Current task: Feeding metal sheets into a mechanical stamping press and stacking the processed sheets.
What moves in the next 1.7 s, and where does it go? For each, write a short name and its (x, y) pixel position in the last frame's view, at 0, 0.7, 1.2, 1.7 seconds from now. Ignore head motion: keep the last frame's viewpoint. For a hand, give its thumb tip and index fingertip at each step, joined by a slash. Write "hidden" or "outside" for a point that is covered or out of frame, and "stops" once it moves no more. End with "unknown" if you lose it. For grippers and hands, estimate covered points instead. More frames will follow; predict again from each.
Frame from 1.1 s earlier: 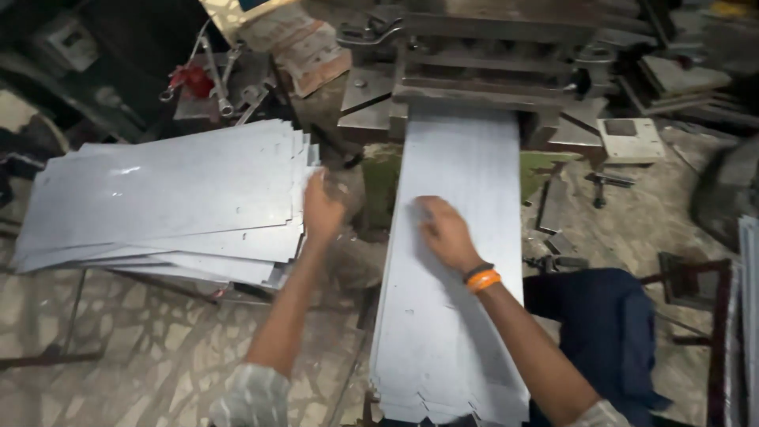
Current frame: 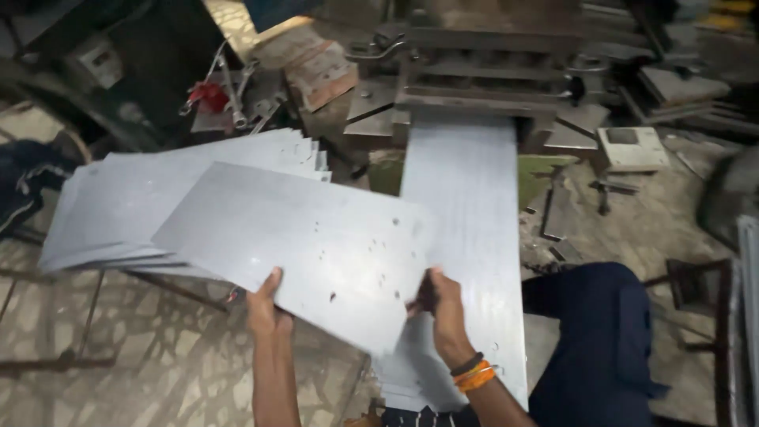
perforated silver metal sheet: (302, 247) (479, 266) (491, 178) (498, 150)
left hand: (277, 276)/(266, 263) (424, 270)/(420, 253) (408, 156)/(414, 153) (441, 127)/(435, 117)
right hand: (441, 268)/(426, 295) (530, 277)/(529, 257) (554, 181)/(556, 168) (551, 140)/(556, 131)

